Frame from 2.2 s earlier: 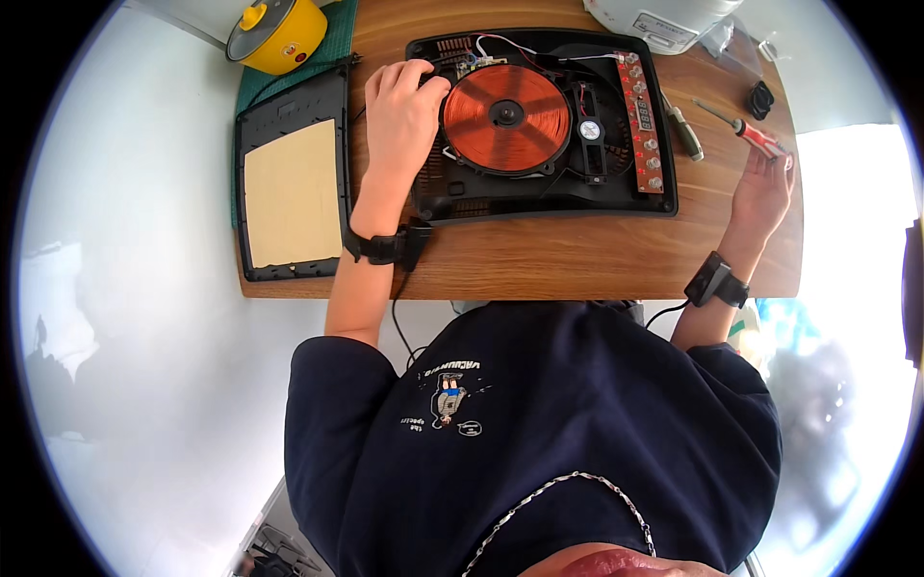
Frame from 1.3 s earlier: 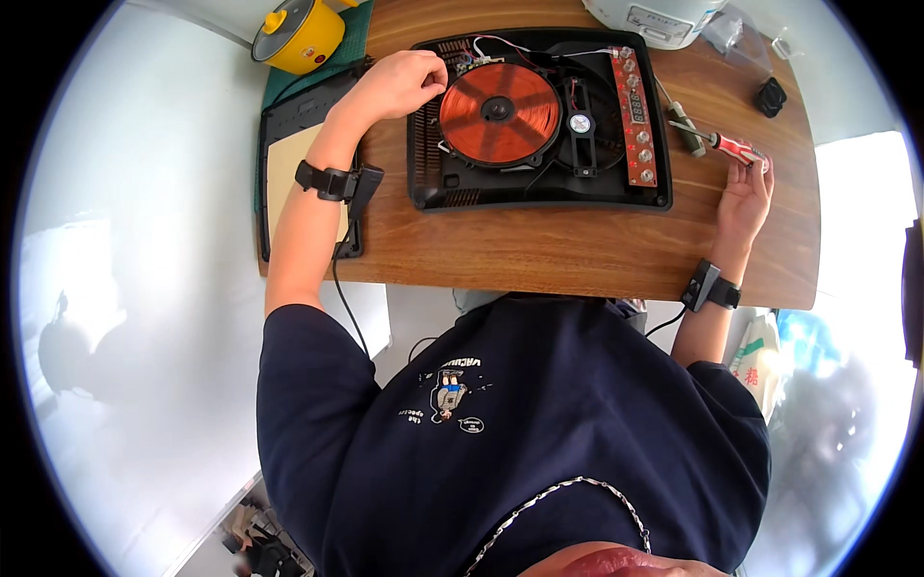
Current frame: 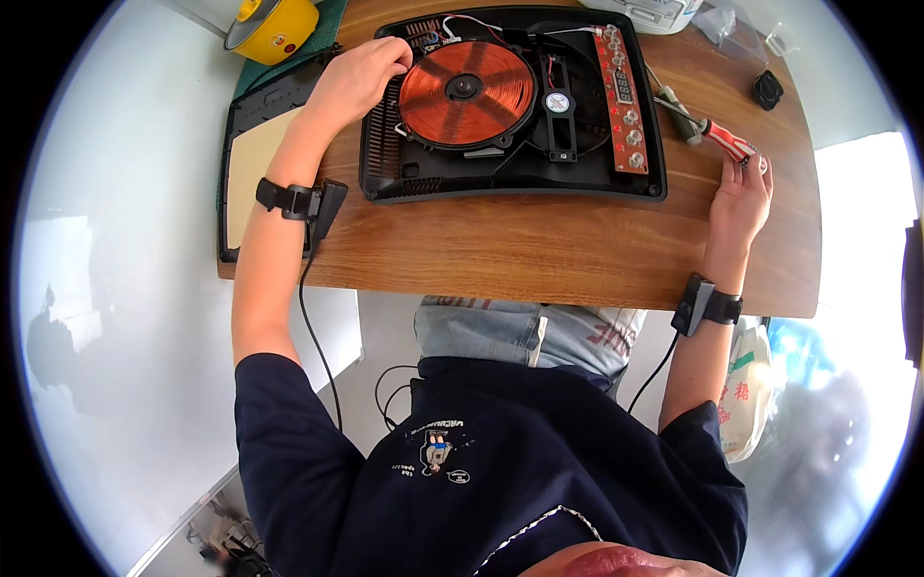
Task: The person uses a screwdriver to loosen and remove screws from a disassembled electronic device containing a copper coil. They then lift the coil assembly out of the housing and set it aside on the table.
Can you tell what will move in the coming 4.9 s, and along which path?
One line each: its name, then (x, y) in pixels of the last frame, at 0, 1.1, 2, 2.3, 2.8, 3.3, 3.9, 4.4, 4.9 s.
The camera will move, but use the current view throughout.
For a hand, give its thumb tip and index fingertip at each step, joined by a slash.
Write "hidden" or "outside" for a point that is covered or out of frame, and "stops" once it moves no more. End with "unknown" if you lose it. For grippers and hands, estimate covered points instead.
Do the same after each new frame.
screwdriver with stars-and-stripes handle: (718, 134) (743, 135) (675, 144) (660, 155) (657, 154) (657, 154) (665, 98) (395, 0) (383, 23)
right hand: (757, 159)/(754, 155) (776, 166)/(756, 148) (739, 147)/(730, 124) (724, 146)/(716, 122) (719, 145)/(711, 123) (717, 144)/(709, 124) (743, 88)/(738, 54) outside (377, 6)/outside

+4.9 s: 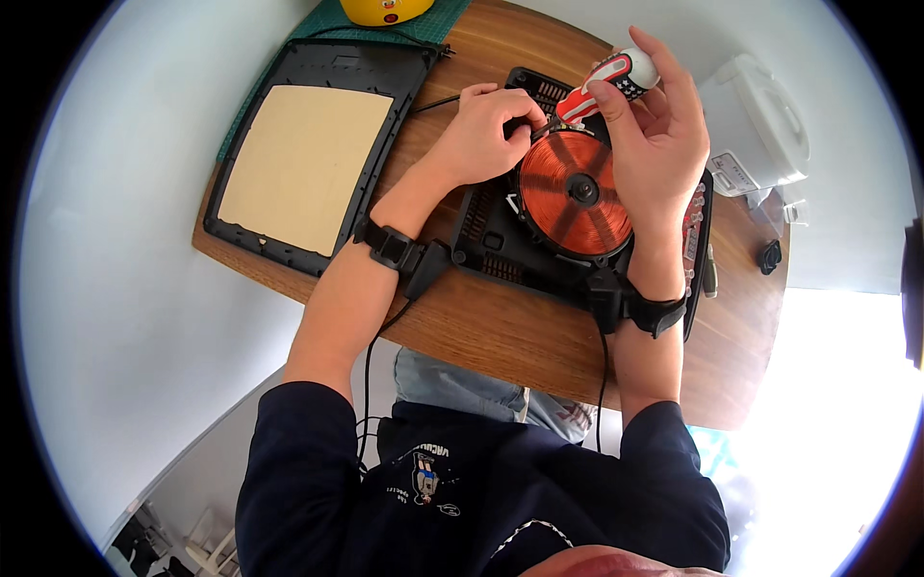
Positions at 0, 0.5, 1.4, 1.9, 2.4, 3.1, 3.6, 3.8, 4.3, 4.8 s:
screwdriver with stars-and-stripes handle: (583, 100) (584, 102) (584, 91) (570, 86) (601, 91) (589, 99) (588, 101) (596, 98) (587, 92) (585, 94)
left hand: (521, 130)/(532, 127) (527, 128)/(537, 126) (536, 134)/(536, 126) (538, 134)/(532, 118) stops
right hand: (593, 81)/(629, 35) (603, 87)/(634, 34) (588, 97)/(612, 26) (576, 98)/(608, 26) (594, 88)/(637, 27) (603, 86)/(634, 27) (602, 88)/(631, 27) (605, 88)/(636, 30) (590, 84)/(624, 29) (577, 88)/(625, 30)

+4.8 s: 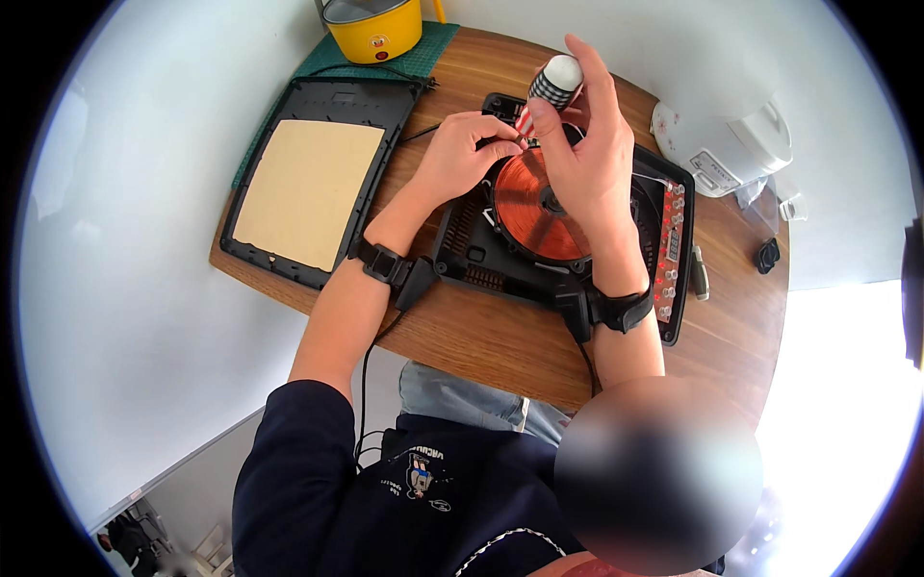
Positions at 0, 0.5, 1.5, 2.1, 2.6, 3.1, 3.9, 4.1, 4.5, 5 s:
screwdriver with stars-and-stripes handle: (536, 110) (525, 107) (582, 101) (706, 213) (676, 227) stops
left hand: (519, 150)/(512, 142) (521, 149)/(515, 143) (503, 155)/(504, 149) (489, 158)/(520, 144) stops
right hand: (530, 105)/(567, 45) (529, 108)/(559, 42) (610, 84)/(653, 35) (735, 222)/(756, 212) (696, 242)/(716, 244) (681, 251)/(708, 237) (623, 275)/(653, 220) (562, 273)/(568, 203) (528, 267)/(524, 197) (529, 261)/(523, 199)

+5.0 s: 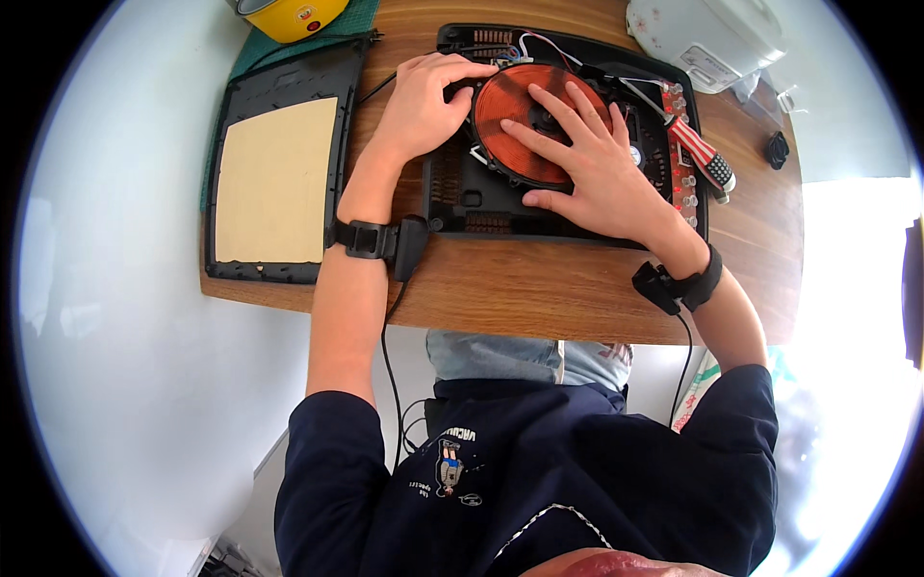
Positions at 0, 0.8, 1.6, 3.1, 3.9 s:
screwdriver with stars-and-stripes handle: (684, 134) (684, 134) (689, 127) (526, 32) (521, 43)
right hand: (532, 194)/(509, 128) (534, 195)/(512, 125) (703, 146)/(706, 120) (525, 27)/outside (528, 22)/outside

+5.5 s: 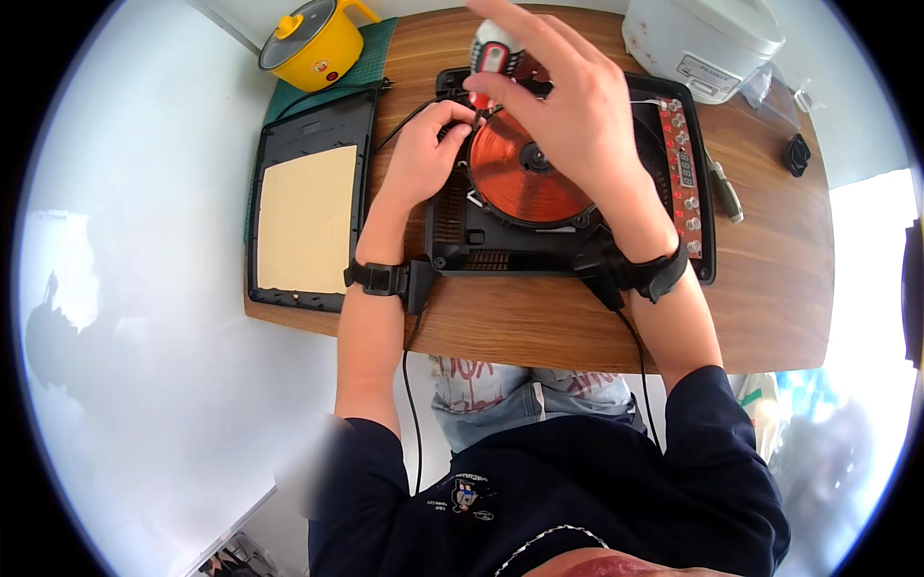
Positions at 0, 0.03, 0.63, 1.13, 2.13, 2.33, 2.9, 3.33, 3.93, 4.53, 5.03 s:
screwdriver with stars-and-stripes handle: (487, 79) (491, 78) (467, 86) (439, 88) (477, 69) (445, 86) (460, 75) (450, 83) (455, 81) (463, 82) (468, 74)
left hand: (465, 128)/(471, 121) (465, 129)/(471, 120) (471, 124)/(477, 120) (471, 120)/(476, 117) (467, 121)/(476, 113) (469, 119)/(477, 112) (477, 120)/(486, 111) (474, 120)/(485, 114) (477, 118)/(486, 112) (482, 129)/(492, 111) (476, 76)/(485, 68)
right hand: (485, 75)/outside (488, 74)/outside (490, 80)/(469, 13) (397, 63)/(412, 20) (478, 40)/(460, 14) (450, 66)/(410, 43) (452, 54)/(423, 33) (433, 61)/(409, 48) (446, 57)/(410, 35) (455, 61)/(440, 30) (464, 55)/(436, 18)

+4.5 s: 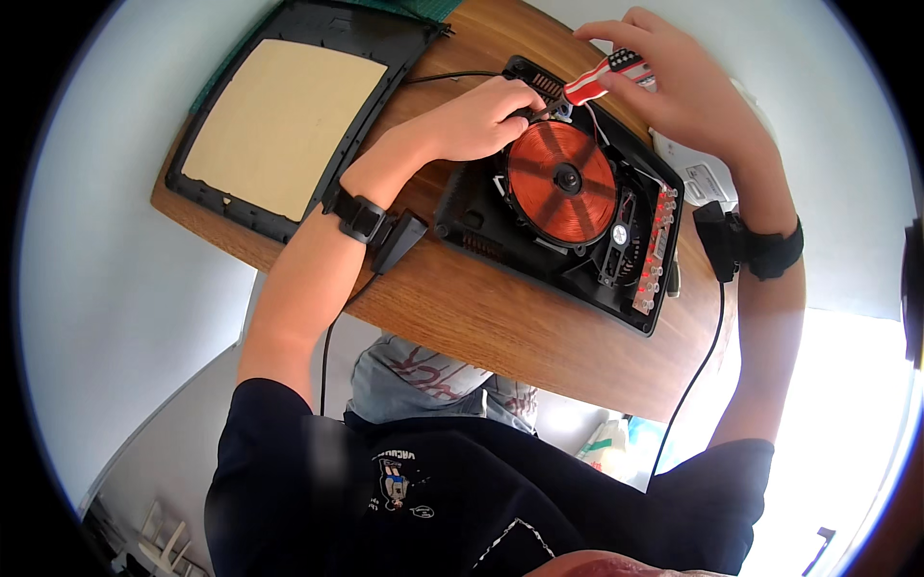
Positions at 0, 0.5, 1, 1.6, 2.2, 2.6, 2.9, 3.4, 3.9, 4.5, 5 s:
left hand: (523, 121)/(540, 111) (547, 74)/(553, 72) (521, 61)/(519, 46) (533, 55)/(521, 47) (532, 77)/(530, 50) (539, 77)/(536, 55) (539, 74)/(536, 53) (597, 77)/(628, 50) (582, 82)/(603, 55) (587, 91)/(592, 70) (587, 99)/(598, 74)
right hand: (608, 71)/(597, 33) (613, 72)/(606, 24) (596, 53)/(610, 37) (605, 62)/(611, 45) (611, 53)/(620, 38) (613, 54)/(611, 31) (617, 57)/(613, 26) (614, 55)/(623, 30) (608, 50)/(610, 20) (619, 54)/(611, 21) (612, 46)/(623, 9)

